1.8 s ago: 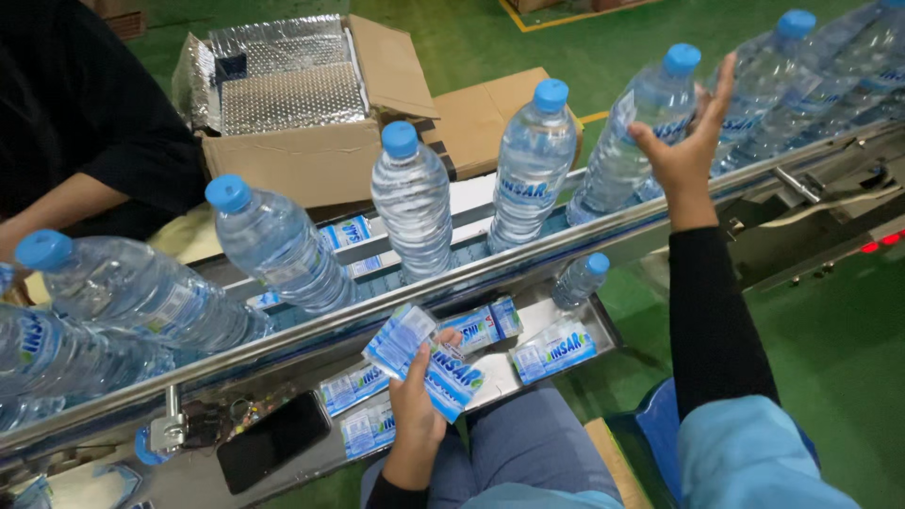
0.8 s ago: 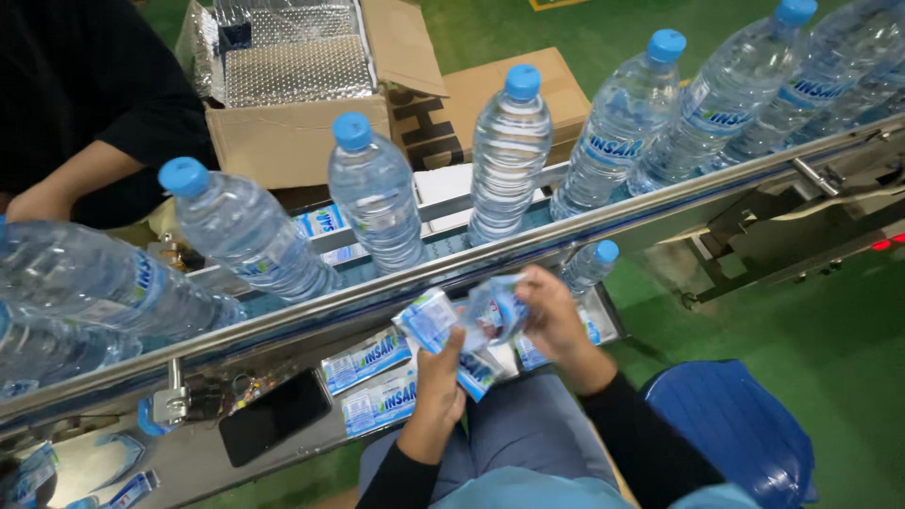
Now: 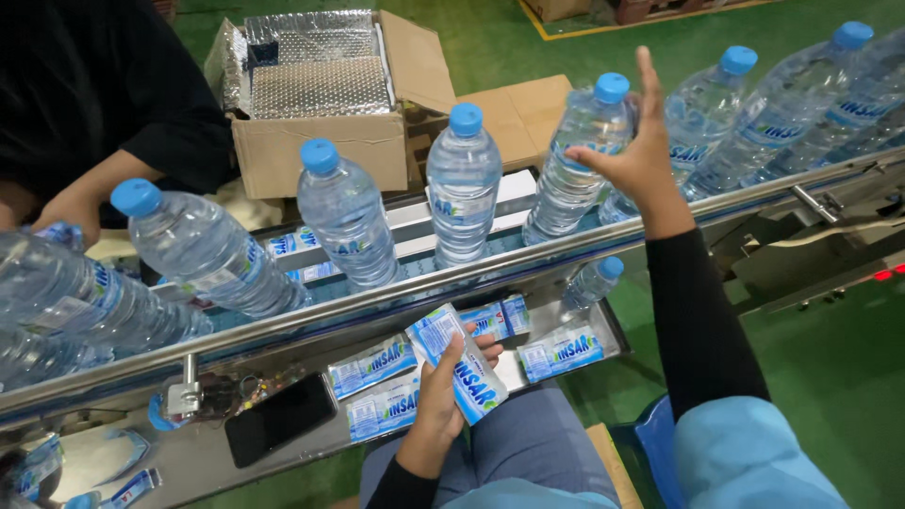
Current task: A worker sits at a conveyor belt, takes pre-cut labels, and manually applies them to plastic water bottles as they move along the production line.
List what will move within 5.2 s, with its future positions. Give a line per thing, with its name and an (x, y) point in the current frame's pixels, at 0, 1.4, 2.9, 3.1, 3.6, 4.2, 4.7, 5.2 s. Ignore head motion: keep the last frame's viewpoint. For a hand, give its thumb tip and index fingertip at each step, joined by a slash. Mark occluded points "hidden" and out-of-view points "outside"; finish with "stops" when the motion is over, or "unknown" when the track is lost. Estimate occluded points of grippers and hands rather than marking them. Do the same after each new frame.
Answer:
stack of blue bottle labels: (458, 363) (430, 382) (413, 389) stops
blue INSAR sleeve label: (587, 158) (650, 158) (650, 158) (650, 158) (650, 158) (650, 158) hidden hidden
left hand: (461, 344)/(476, 334) (436, 364)/(436, 367) (398, 365)/(432, 362) stops
right hand: (565, 159)/(647, 58) (483, 324)/(483, 322) (496, 311)/(456, 312) stops

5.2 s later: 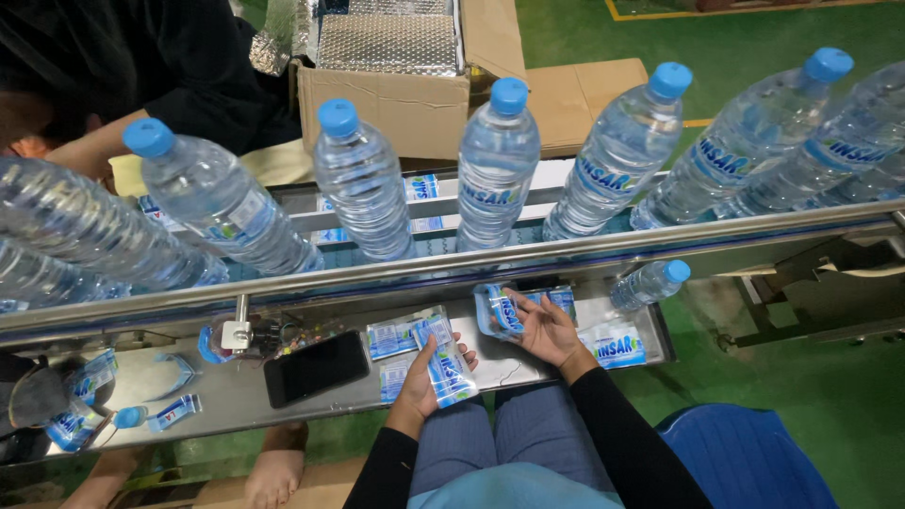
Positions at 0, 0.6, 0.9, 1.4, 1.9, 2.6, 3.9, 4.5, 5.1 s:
blue INSAR sleeve label: (499, 311) (499, 294) (509, 104) (482, 120) (561, 152) (829, 174) stops
blue INSAR sleeve label: hidden hidden hidden hidden hidden hidden (326, 135) (483, 170) (567, 194)
left hand: (435, 338)/(464, 339) (437, 337)/(465, 338) (441, 340)/(464, 342) (438, 342)/(462, 343) (438, 341)/(460, 342) (463, 356)/(463, 344) (429, 343)/(461, 344) (434, 342)/(459, 344) (457, 356)/(458, 337)
right hand: (543, 296)/(498, 290) (546, 291)/(507, 265) (518, 144)/(503, 96) (484, 129)/(498, 51) (539, 175)/(594, 79) (610, 227)/(695, 185) (429, 132)/(437, 80) (486, 186)/(562, 83) (530, 207)/(625, 144)

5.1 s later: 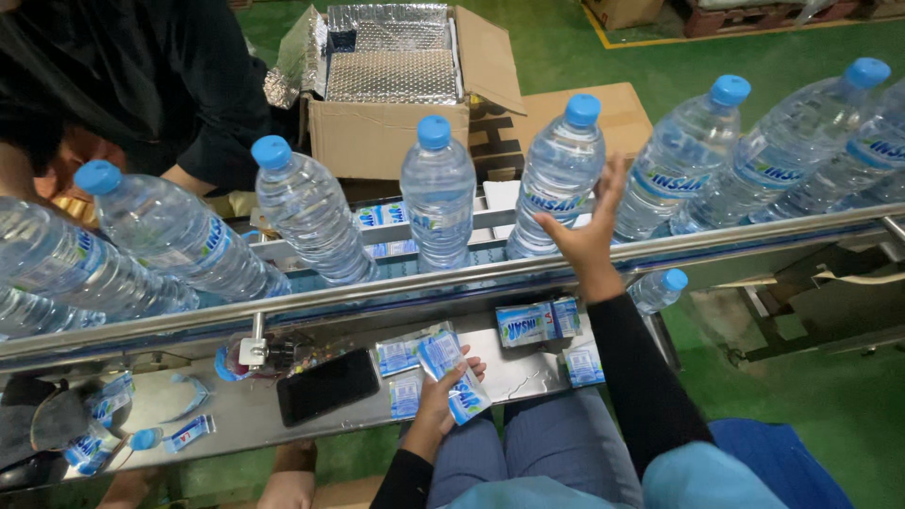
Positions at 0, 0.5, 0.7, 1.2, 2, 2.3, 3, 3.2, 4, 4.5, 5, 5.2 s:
blue INSAR sleeve label: hidden (440, 354) (440, 357) (428, 153) (473, 195) (514, 208) (717, 180) stops
blue INSAR sleeve label: hidden hidden hidden hidden hidden hidden (442, 354) (451, 360) (519, 311) (515, 307) (508, 317) (498, 246)
left hand: (468, 370)/(469, 353) (469, 366)/(463, 362) (464, 364)/(461, 358) (439, 362)/(471, 354) (437, 361)/(469, 356) (442, 359)/(469, 355) (475, 364)/(467, 359) (465, 360)/(461, 356) (452, 349)/(477, 353) stops
right hand: (536, 221)/(623, 159) (468, 394)/(468, 357) (477, 367)/(479, 364) (492, 159)/(491, 110) (480, 189)/(501, 109) (499, 213)/(544, 130) (476, 375)/(486, 328) (480, 366)/(479, 366) (527, 306)/(530, 305) (528, 305)/(530, 301) (530, 303)/(531, 305) (518, 247)/(525, 238)

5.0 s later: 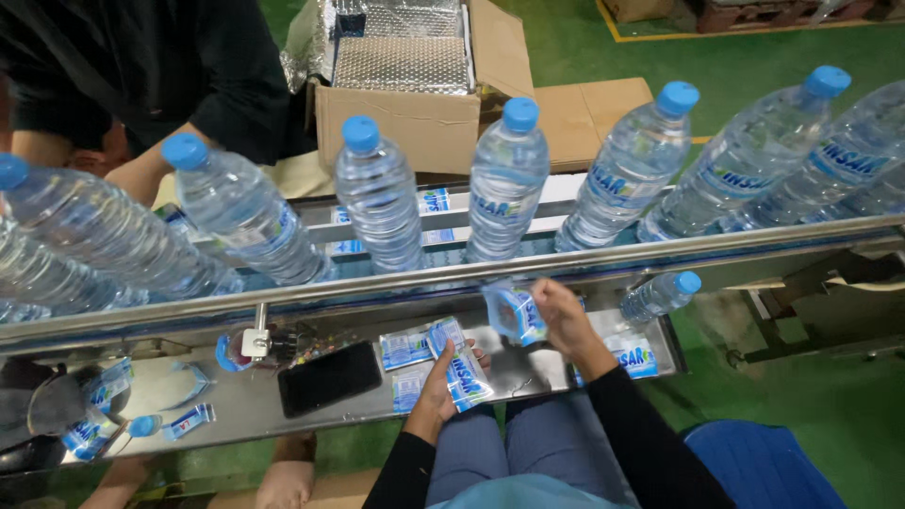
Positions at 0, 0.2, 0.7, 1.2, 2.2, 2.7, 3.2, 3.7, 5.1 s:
blue INSAR sleeve label: (515, 314) (515, 244) (409, 119) (487, 105) (582, 167) (625, 186) (663, 195) stops
blue INSAR sleeve label: hidden hidden hidden hidden hidden hidden hidden (469, 339) (587, 172)
left hand: (453, 339)/(479, 342) (453, 340)/(480, 342) (453, 343)/(475, 345) (451, 342)/(476, 346) (448, 343)/(473, 347) (464, 360)/(469, 343) (473, 357)/(469, 358) (445, 354)/(477, 341) (439, 346)/(476, 349)
right hand: (535, 299)/(536, 301) (528, 243)/(536, 234) (414, 113)/(407, 95) (528, 78)/(517, 88) (582, 162)/(615, 82) (586, 201)/(693, 123) (503, 341)/(528, 294) (490, 321)/(497, 320) (564, 175)/(670, 70)

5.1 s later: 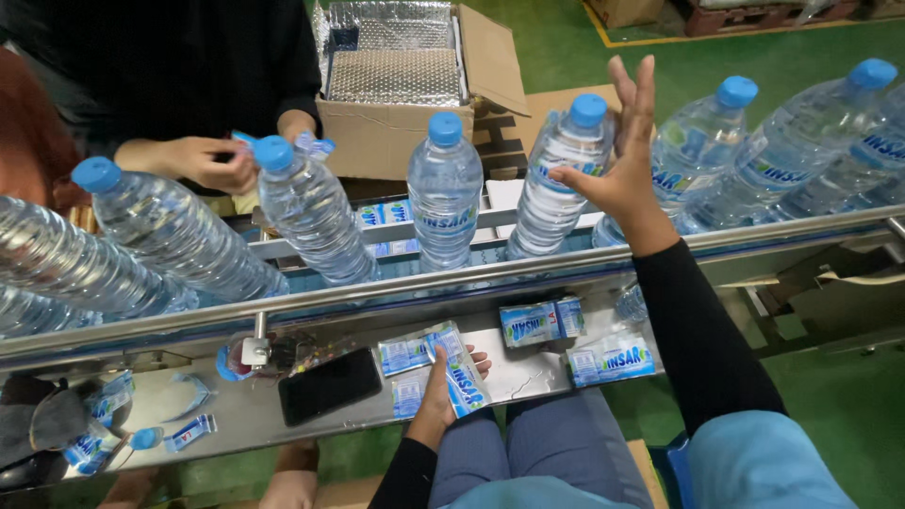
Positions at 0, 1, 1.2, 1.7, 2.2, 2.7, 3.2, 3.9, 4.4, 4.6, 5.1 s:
stack of blue bottle labels: (458, 370) (461, 369) (461, 372) (456, 373) (459, 369) (459, 368) (459, 368) (459, 369) (473, 359) (508, 327) (500, 322)
blue INSAR sleeve label: (568, 170) (640, 184) stops
blue INSAR sleeve label: hidden hidden hidden (486, 319) (551, 96) (553, 107) (596, 93) (682, 107) (799, 159) (614, 309) (588, 309)
left hand: (439, 350)/(476, 352) (478, 364)/(480, 349) (487, 364)/(478, 353) (481, 358)/(472, 354) (465, 353)/(477, 354) (462, 353)/(476, 354) (462, 353)/(477, 356) (460, 354)/(475, 355) (487, 356)/(491, 348) (545, 335)/(537, 314) (540, 322)/(519, 318)
right hand: (554, 177)/(650, 73) (579, 264)/(669, 232) (480, 375)/(499, 318) (507, 303)/(509, 307) (571, 107)/(551, 106) (579, 81)/(577, 79) (633, 85)/(632, 73) (647, 172)/(685, 60) (726, 185)/(745, 191) (608, 288)/(566, 323) (587, 319)/(594, 315)

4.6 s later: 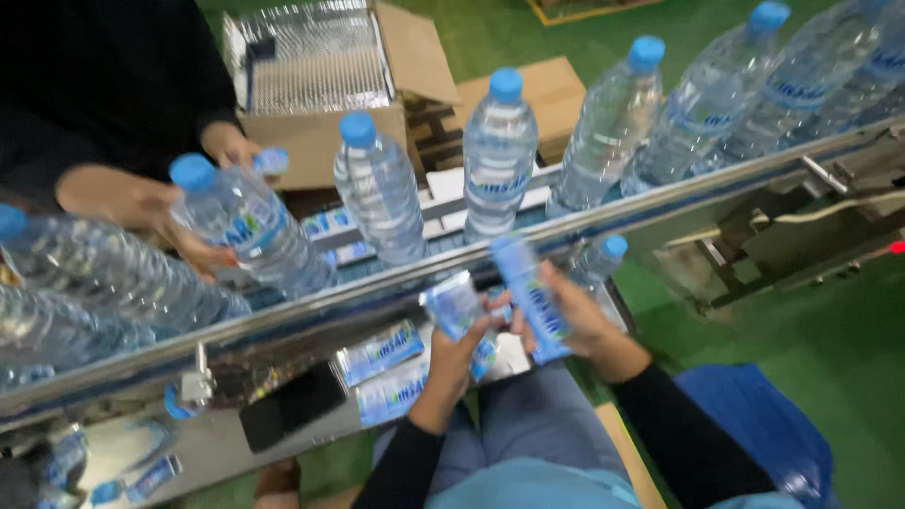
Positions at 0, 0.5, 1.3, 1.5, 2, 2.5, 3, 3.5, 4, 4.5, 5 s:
stack of blue bottle labels: (461, 322) (455, 318) (488, 342) (483, 345) (487, 344) (485, 345) (491, 350) (458, 363) (460, 368) (461, 361) (480, 371)
blue INSAR sleeve label: (530, 297) (512, 299) (787, 4) (777, 21) (778, 78) (816, 68) (816, 68) (816, 68) (816, 68) hidden hidden
blue INSAR sleeve label: hidden hidden hidden hidden hidden hidden (635, 165) (685, 55) (697, 100) (717, 109) (717, 109)
left hand: (497, 325)/(489, 305) (493, 311)/(474, 311) (500, 327)/(511, 330) (495, 329)/(507, 332) (508, 340)/(506, 328) (507, 330)/(499, 333) (482, 332)/(506, 332) (450, 342)/(476, 341) (460, 348)/(474, 346) (481, 352)/(480, 343) (472, 344)/(467, 344)
right hand: (547, 270)/(514, 310) (534, 302)/(541, 298) (728, 19)/outside (725, 57)/outside (717, 85)/(869, 15) (588, 261)/(625, 218) (670, 193)/(662, 202) (672, 52)/outside (685, 90)/(786, 10) (713, 87)/(871, 49) (488, 346)/(487, 342)

